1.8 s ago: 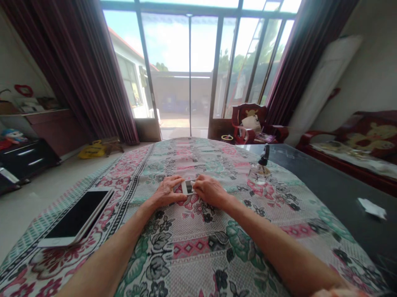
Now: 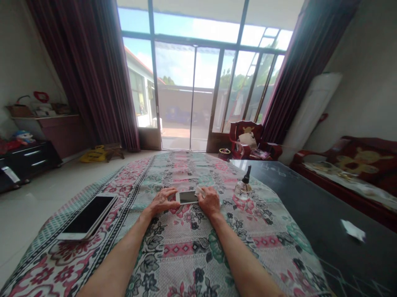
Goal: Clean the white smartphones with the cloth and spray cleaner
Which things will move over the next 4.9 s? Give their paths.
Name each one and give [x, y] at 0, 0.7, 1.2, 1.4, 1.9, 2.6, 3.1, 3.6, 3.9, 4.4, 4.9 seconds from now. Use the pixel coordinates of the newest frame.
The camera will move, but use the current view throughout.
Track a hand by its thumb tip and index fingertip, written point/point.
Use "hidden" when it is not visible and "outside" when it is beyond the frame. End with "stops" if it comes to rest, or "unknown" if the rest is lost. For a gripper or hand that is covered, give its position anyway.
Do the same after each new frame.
small white smartphone: [188, 197] [185, 197] [179, 197] [186, 197] [184, 197] [187, 197] [180, 198] [188, 197] [183, 197] stops
small white wiping cloth: [198, 193] [191, 193] [181, 192] [192, 190] [189, 192] [197, 189] [198, 191] [198, 193] [186, 193] [195, 195] [189, 197]
right hand: [201, 194]/[201, 190] [194, 193]/[191, 191] [182, 190]/[181, 191] [194, 188]/[192, 187] [191, 190]/[189, 191] [200, 188]/[198, 186] [186, 193]/[184, 193] [201, 192]/[199, 191] [187, 192]/[186, 193] [197, 195]/[195, 196] [190, 197]/[189, 198]

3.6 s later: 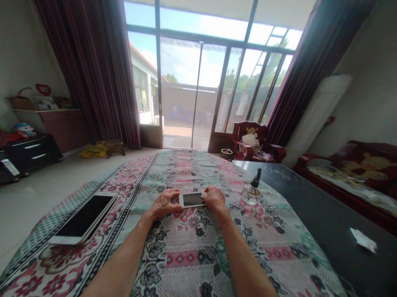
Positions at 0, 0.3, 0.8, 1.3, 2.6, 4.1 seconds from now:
small white wiping cloth: [203, 196] [190, 195] [200, 198] [194, 200] [193, 197] [203, 194]
right hand: [206, 195]/[204, 194] [191, 195]/[190, 195] [202, 198]/[200, 199] [195, 201]/[193, 201] [194, 199]/[192, 199] [205, 191]/[203, 190]

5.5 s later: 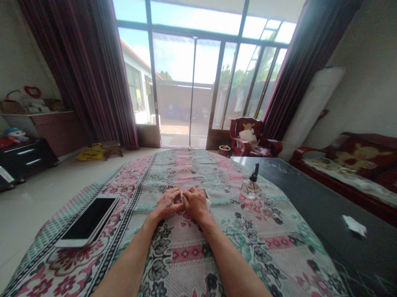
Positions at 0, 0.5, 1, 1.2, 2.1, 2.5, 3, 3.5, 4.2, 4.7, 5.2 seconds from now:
small white smartphone: [183, 197] [191, 197] [193, 197] [194, 197] [190, 196] [194, 196] [186, 194] [195, 196] stops
small white wiping cloth: hidden [196, 191] [201, 192] [203, 191] [192, 197] [204, 195] [183, 199] [204, 199] [203, 197] [206, 190] [205, 192]
right hand: [183, 196]/[182, 196] [198, 189]/[196, 190] [204, 191]/[201, 191] [207, 191]/[203, 192] [195, 198]/[192, 198] [208, 197]/[205, 196] [187, 201]/[183, 201] [209, 201]/[204, 201] [207, 199]/[204, 198] [209, 190]/[206, 189] [207, 192]/[204, 191]

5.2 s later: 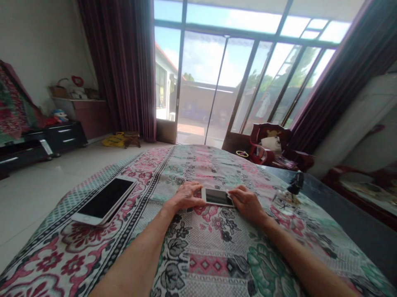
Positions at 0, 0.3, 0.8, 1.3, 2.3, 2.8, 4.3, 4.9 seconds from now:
small white smartphone: [217, 197] [217, 198] [216, 197] [212, 196] [213, 197] [220, 204] [222, 207] [223, 206]
small white wiping cloth: [229, 195] [229, 201] [224, 193] [213, 199] [216, 197] [224, 195] [221, 192] [226, 203]
left hand: [205, 204]/[205, 191] [204, 204]/[204, 191] [204, 204]/[205, 191] [204, 205]/[204, 190] [203, 206]/[203, 192] [205, 206]/[207, 202] [212, 205]/[212, 195] [212, 207]/[212, 195]
right hand: [232, 195]/[228, 194] [234, 202]/[229, 203] [227, 193]/[223, 192] [217, 201]/[211, 199] [222, 199]/[215, 198] [227, 195]/[221, 193] [224, 191]/[219, 191] [231, 203]/[223, 203]

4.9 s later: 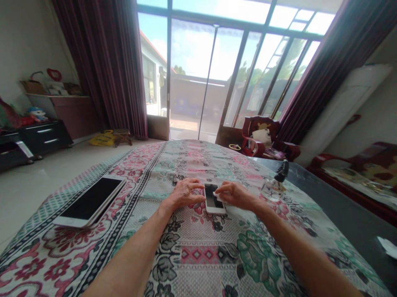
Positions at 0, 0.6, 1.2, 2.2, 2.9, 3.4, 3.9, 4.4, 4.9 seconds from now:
small white wiping cloth: [217, 195] [215, 186] [219, 203] [221, 205] [214, 203] [208, 184] [211, 204] [211, 184] [208, 183]
right hand: [222, 194]/[214, 196] [218, 186]/[213, 188] [229, 206]/[219, 209] [229, 206]/[220, 210] [219, 203]/[215, 209] [212, 187]/[209, 189] [216, 204]/[211, 209] [213, 183]/[212, 188] [212, 185]/[210, 189]

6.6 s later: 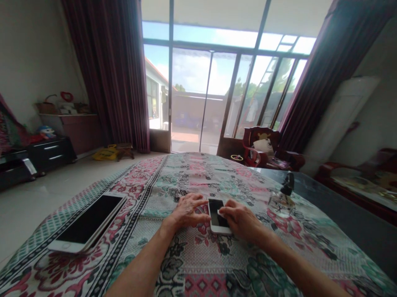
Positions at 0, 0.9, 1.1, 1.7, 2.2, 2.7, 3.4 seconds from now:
small white wiping cloth: [220, 213] [223, 221] [220, 209] [214, 211] [210, 202] [207, 202] hidden
left hand: [209, 219]/[208, 203] [208, 219]/[207, 202] [208, 218]/[207, 203] [207, 219]/[207, 203] [206, 219]/[207, 203] [202, 206]/[206, 202] [202, 221]/[212, 214]
right hand: [224, 213]/[219, 216] [229, 223]/[223, 226] [225, 210]/[220, 214] [219, 214]/[216, 219] [213, 203]/[211, 208] [210, 203]/[208, 206] [213, 228]/[208, 227]

